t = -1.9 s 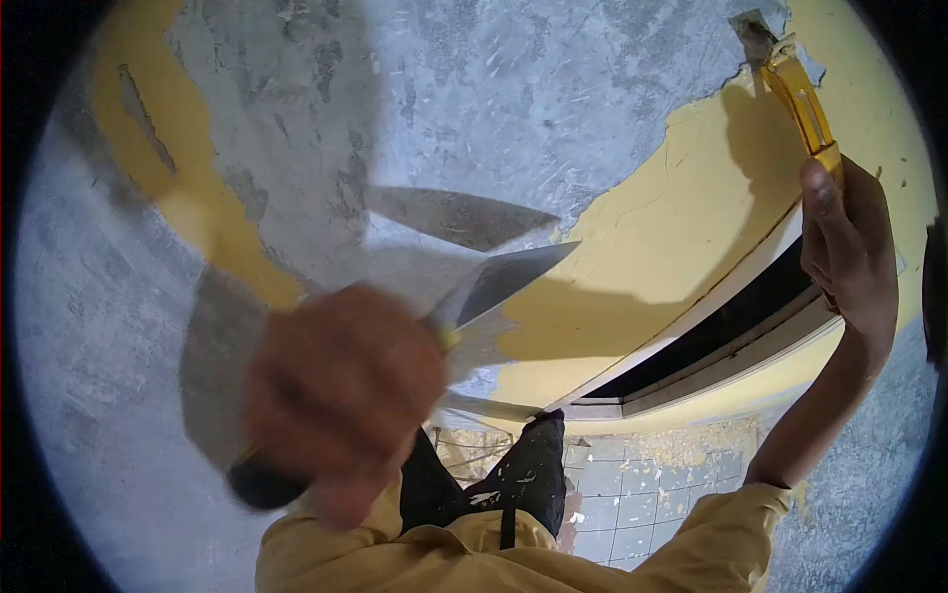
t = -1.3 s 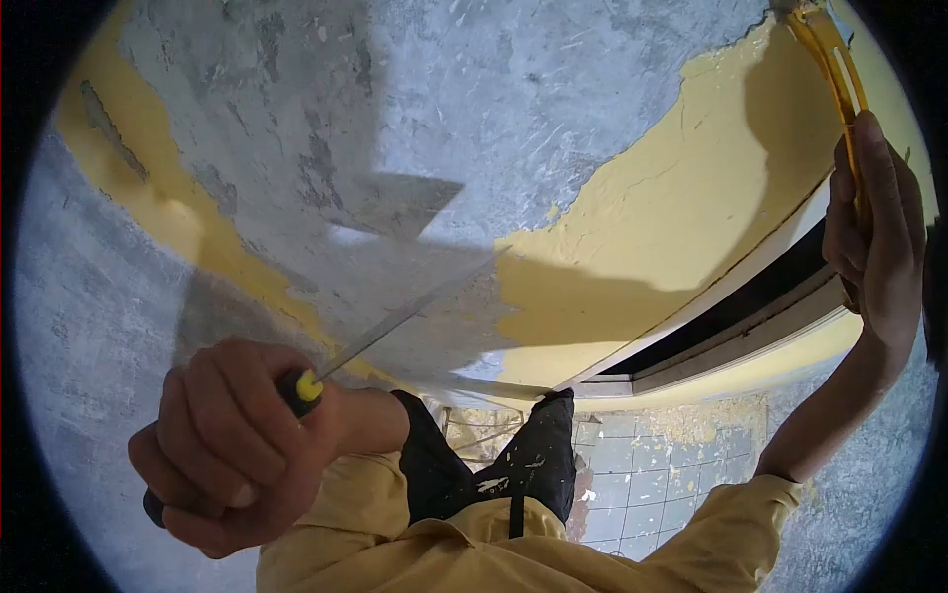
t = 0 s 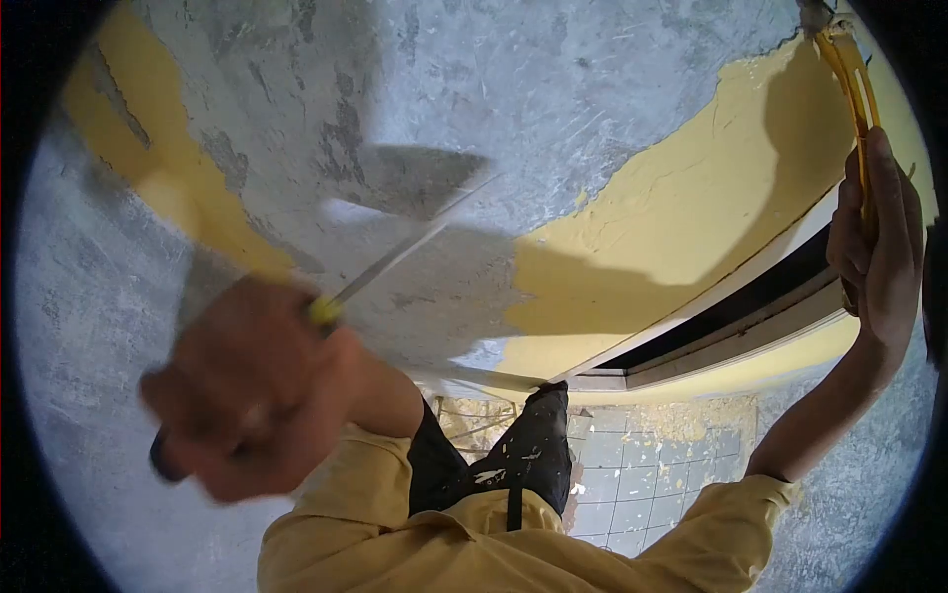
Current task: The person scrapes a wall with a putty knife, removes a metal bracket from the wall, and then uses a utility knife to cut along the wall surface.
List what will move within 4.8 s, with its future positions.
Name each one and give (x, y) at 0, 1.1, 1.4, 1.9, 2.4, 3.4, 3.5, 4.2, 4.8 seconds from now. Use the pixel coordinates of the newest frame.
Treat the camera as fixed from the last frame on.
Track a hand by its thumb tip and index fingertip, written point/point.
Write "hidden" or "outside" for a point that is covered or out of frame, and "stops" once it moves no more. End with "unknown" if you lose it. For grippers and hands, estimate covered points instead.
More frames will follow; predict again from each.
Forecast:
putty knife with black and yellow handle: (329, 307) (379, 293) (372, 309) (515, 278) (358, 369) (397, 296) (383, 341) (435, 301) (357, 382)
left hand: (194, 444)/(255, 430) (224, 385)/(277, 383) (236, 409)/(292, 404) (219, 498)/(259, 488) (188, 522)/(241, 487) (179, 474)/(277, 467) (158, 490)/(253, 486) (202, 406)/(277, 383) (178, 524)/(243, 491)
right hand: (875, 151)/(842, 179) (877, 140)/(848, 184) (876, 142)/(847, 187) (866, 170)/(839, 186) (875, 158)/(842, 189) (873, 161)/(840, 180) (870, 161)/(838, 179) (864, 174)/(846, 141) (873, 156)/(836, 154)

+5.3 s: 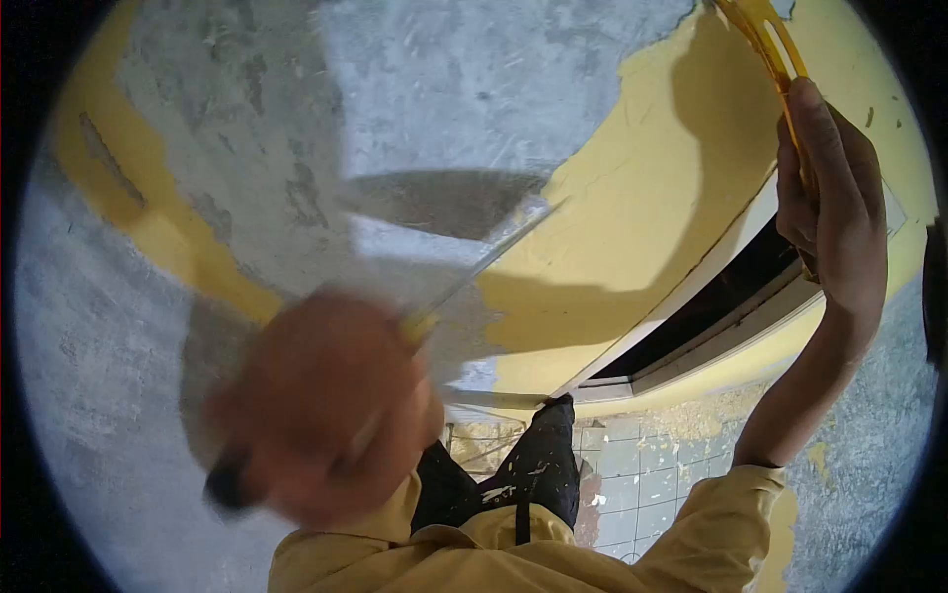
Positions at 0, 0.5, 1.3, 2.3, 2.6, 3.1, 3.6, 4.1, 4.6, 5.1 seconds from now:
putty knife with black and yellow handle: (419, 323) (349, 325) (321, 361) (400, 307) (397, 302) (314, 441) (377, 399) (453, 436) (380, 456) (399, 455)
left hand: (262, 414)/(327, 413) (219, 476)/(272, 437) (201, 483)/(261, 455) (210, 397)/(254, 398) (261, 439)/(304, 419) (222, 561)/(260, 536) (249, 540)/(288, 509) (480, 442)/(470, 441) (391, 423)/(392, 432) (387, 418)/(392, 437)
right hand: (809, 89)/(777, 130) (808, 97)/(773, 106) (812, 107)/(779, 109) (815, 110)/(783, 113) (808, 114)/(772, 116) (808, 109)/(773, 128) (805, 115)/(774, 115) (777, 114)/(763, 125) unknown

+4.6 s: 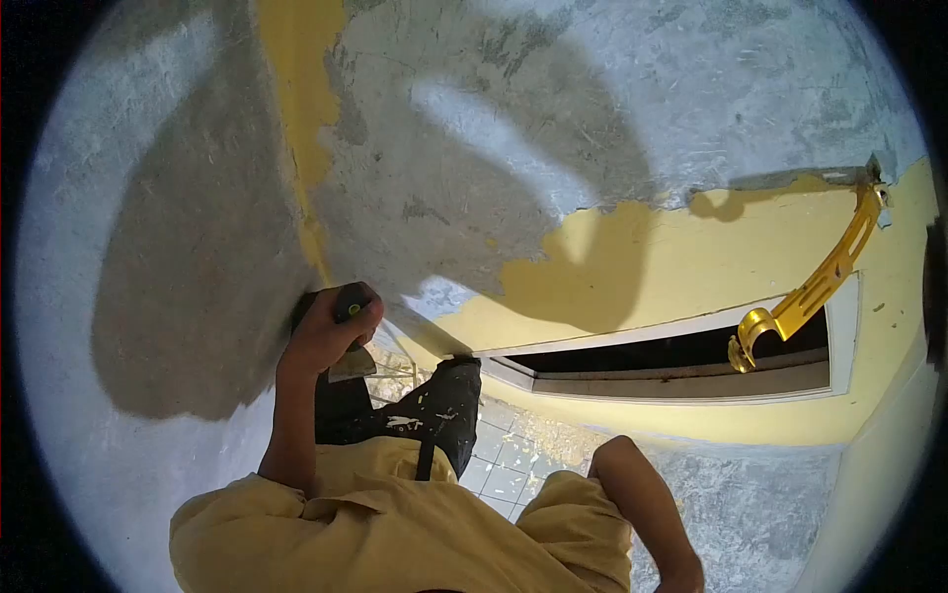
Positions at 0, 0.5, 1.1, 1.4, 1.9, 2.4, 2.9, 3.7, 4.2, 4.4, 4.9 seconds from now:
putty knife with black and yellow handle: (351, 341) (413, 351) (623, 238) (512, 262) (496, 249) (460, 233) (455, 240) (419, 241) (386, 257) (456, 277) (489, 231)
left hand: (383, 309)/(377, 319) (425, 303)/(410, 327) (529, 339)/(455, 323) (390, 392)/(411, 331) (393, 339)/(388, 314) (388, 313)/(386, 300) (359, 307)/(372, 299) (276, 315)/(324, 307) (239, 365)/(295, 351) (329, 354)/(367, 335) (350, 307)/(376, 293)
right hand: (806, 528)/(829, 522) (838, 432)/(853, 389) (851, 308)/(800, 310) (841, 301)/(797, 301) (841, 298)/(791, 305) (839, 298)/(789, 308) (840, 298)/(788, 305) (841, 296)/(789, 303) (844, 300)/(790, 306) (845, 296)/(793, 306) (837, 293)/(789, 306)

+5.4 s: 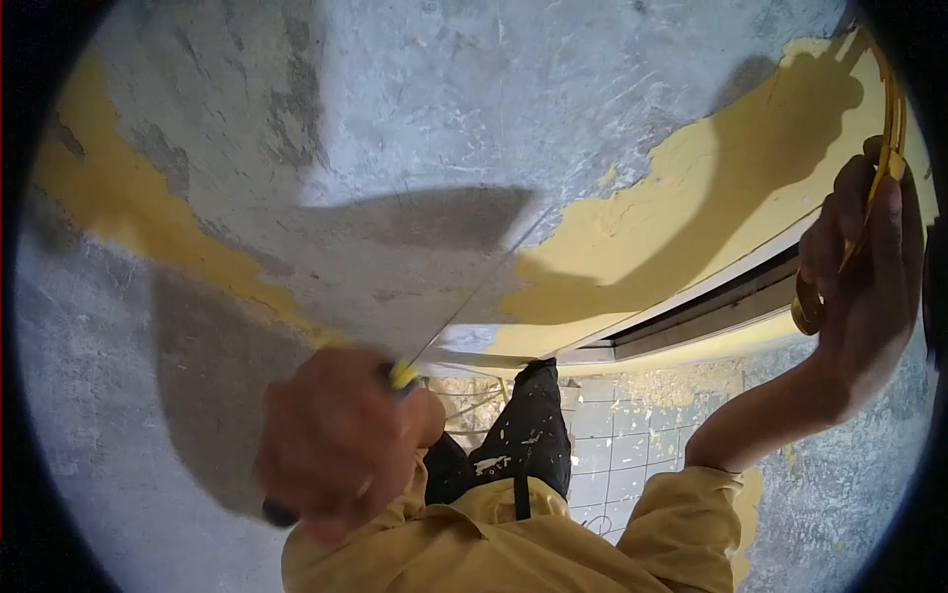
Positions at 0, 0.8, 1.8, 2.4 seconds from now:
putty knife with black and yellow handle: (403, 372) (434, 356) (426, 360) (421, 422)
left hand: (318, 526)/(345, 491) (316, 510)/(343, 473) (322, 485)/(343, 458) (356, 501)/(376, 480)
right hand: (893, 178)/(844, 133) (888, 167)/(850, 202) (896, 179)/(850, 191) (911, 180)/(856, 180)

